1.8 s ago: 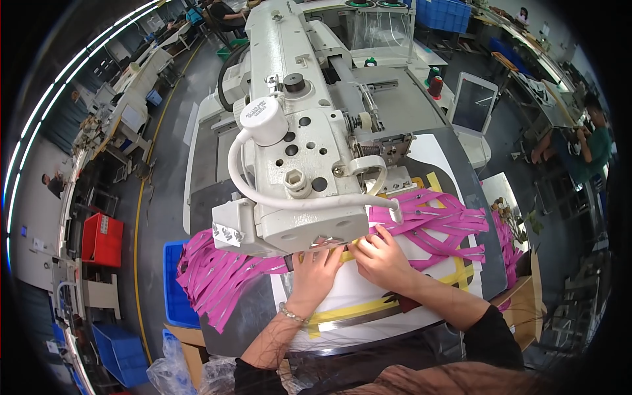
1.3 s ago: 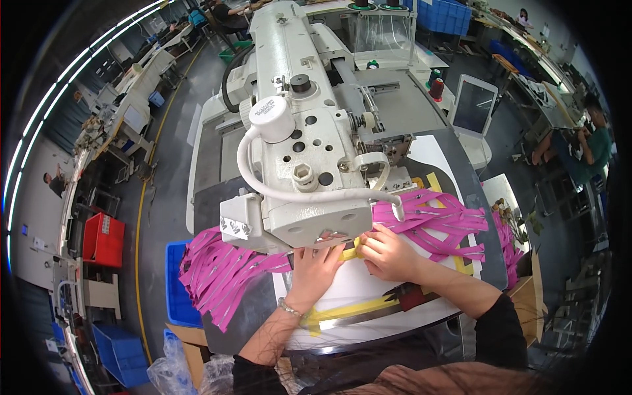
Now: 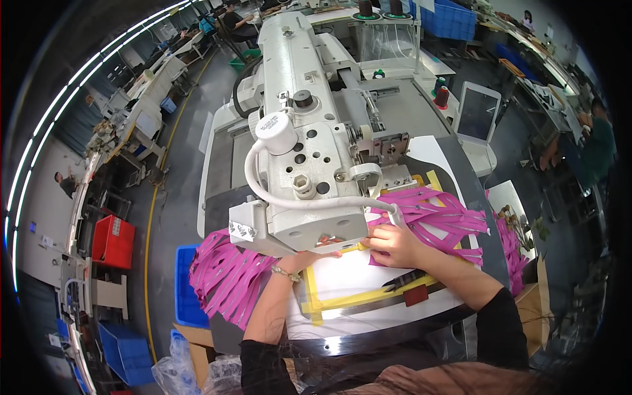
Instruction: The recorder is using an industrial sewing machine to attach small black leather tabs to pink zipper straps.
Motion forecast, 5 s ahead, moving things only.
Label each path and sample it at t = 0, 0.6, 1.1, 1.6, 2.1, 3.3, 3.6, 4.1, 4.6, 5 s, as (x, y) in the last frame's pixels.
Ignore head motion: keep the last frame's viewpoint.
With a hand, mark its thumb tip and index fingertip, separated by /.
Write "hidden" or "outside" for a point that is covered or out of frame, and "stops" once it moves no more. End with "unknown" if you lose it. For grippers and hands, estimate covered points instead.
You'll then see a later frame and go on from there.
pink zipper strap with dark leather tab: hidden (397, 238) (395, 239) (394, 237) (393, 241) (430, 243) (425, 235) (396, 271) (388, 284) (391, 285)
left hand: (342, 257)/(335, 242) (344, 269)/(331, 238) (311, 251)/(309, 249) (326, 259)/(329, 247) (337, 260)/(337, 257) (352, 262)/(358, 246) (351, 264)/(357, 246) (359, 268)/(364, 267) (359, 267)/(359, 273) (360, 266)/(359, 275)
right hand: (376, 252)/(365, 243) (373, 261)/(367, 258) (373, 247)/(369, 236) (374, 229)/(371, 205) (377, 248)/(365, 239) (408, 255)/(407, 254) (407, 245)/(399, 242) (381, 291)/(366, 283) (377, 286)/(386, 289) (379, 288)/(390, 292)

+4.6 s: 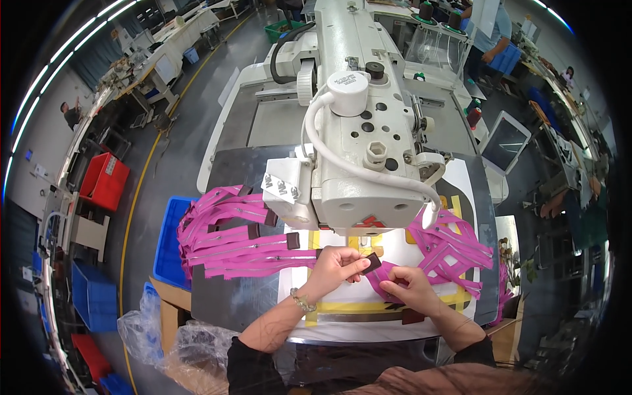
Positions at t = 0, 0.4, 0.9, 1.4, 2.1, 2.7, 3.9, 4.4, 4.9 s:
pink zipper strap with dark leather tab: (387, 284) (390, 286) (406, 273) (336, 307) (322, 317) (320, 322) stops
small dark leather tab with red underside: (413, 317) (413, 317) (413, 317) (413, 317) (416, 314) (410, 333) (368, 256) stops
left hand: (368, 260)/(365, 266) (370, 260)/(365, 269) (357, 247)/(356, 254) (348, 268)/(344, 263) (328, 280)/(333, 252) (374, 295)/(381, 281) (360, 266)/(359, 262) (358, 263)/(354, 263) (357, 263)/(353, 265)
right hand: (381, 284)/(388, 289) (382, 286)/(391, 293) (420, 280)/(421, 258) (329, 364)/(308, 355) (411, 321)/(423, 301) (417, 338)/(411, 329) (372, 258)/(369, 256) (366, 266)/(363, 260) (366, 265)/(365, 262)

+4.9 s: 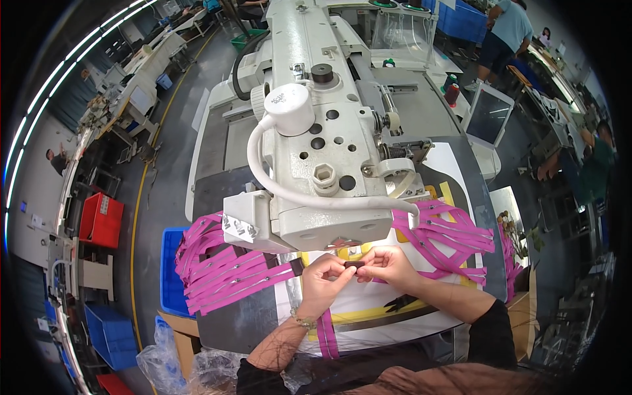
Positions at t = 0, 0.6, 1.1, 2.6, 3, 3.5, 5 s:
small dark leather tab with red underside: (354, 266) (356, 267) (356, 268) (352, 274) (353, 274) (354, 277) (354, 251)
left hand: (351, 270)/(347, 273) (354, 270)/(346, 276) (355, 270)/(348, 281) (356, 284)/(357, 280) (350, 274)/(347, 279) (350, 278)/(345, 283) (352, 276)/(358, 256)
right hand: (360, 271)/(359, 268) (363, 270)/(363, 270) (363, 270)/(363, 272) (360, 278)/(365, 280) (359, 279)/(363, 280) (357, 282)/(364, 282) (360, 239)/(362, 246)

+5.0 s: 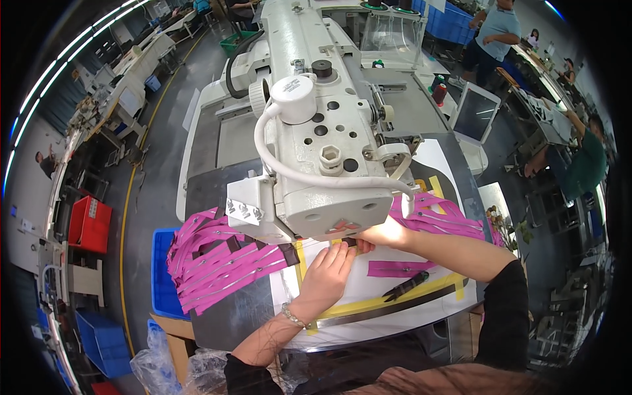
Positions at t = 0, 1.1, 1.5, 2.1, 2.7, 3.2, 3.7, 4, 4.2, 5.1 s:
pink zipper strap: hidden hidden hidden (425, 203) (394, 231) (389, 234) (391, 236) hidden hidden hidden
left hand: (347, 269)/(352, 249) (345, 275)/(347, 258) (342, 273)/(346, 259) (341, 270)/(345, 259) (345, 272)/(348, 259) (364, 281)/(362, 250) (362, 287)/(366, 265) (363, 291)/(365, 266) (364, 293)/(366, 268) (356, 298)/(355, 278)
right hand: (352, 233)/(355, 240) (372, 253)/(360, 245) (374, 259)/(361, 250) (432, 200)/(430, 194) (398, 230)/(396, 226) (375, 223)/(370, 207) (390, 248)/(372, 239) (393, 248)/(373, 240) (393, 250)/(373, 242) (385, 255)/(371, 245)

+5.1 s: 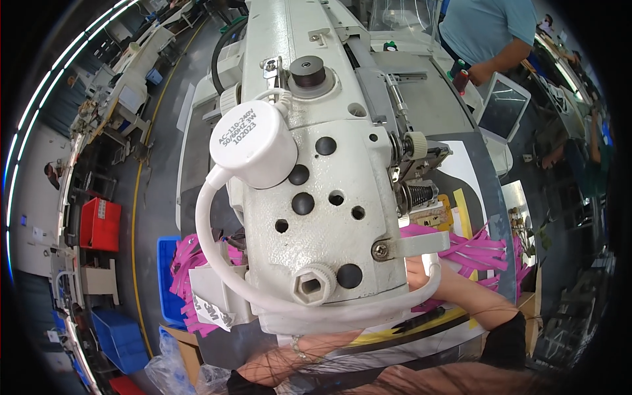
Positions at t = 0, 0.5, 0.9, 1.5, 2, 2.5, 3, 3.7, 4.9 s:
left hand: (365, 318)/(366, 299) (364, 319)/(365, 301) (367, 316)/(369, 297) (369, 316)/(373, 298) (366, 318)/(370, 299) (365, 316)/(370, 297) (360, 313)/(365, 296) (341, 291)/(344, 280) (354, 285)/(361, 273)
right hand: (399, 278)/(384, 268) (358, 273)/(359, 265) (385, 283)/(376, 272) (396, 277)/(386, 264) (397, 277)/(386, 267) (396, 278)/(384, 268) (397, 278)/(387, 271) (392, 284)/(386, 273) (378, 286)/(374, 275)

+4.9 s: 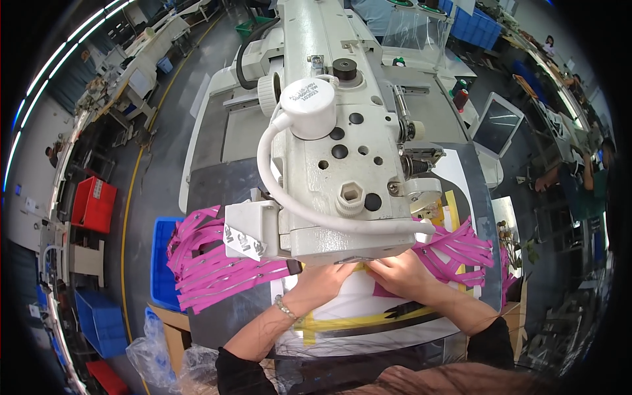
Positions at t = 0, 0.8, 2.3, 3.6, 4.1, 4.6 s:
left hand: (349, 272)/(356, 261) (349, 270)/(352, 249) (344, 268)/(348, 250) (312, 227)/(331, 225) (340, 264)/(328, 245) (349, 274)/(334, 240)
right hand: (372, 273)/(370, 261) (368, 269)/(364, 255) (365, 267)/(361, 253) (375, 259)/(372, 248) (372, 265)/(368, 254) (372, 269)/(372, 261)

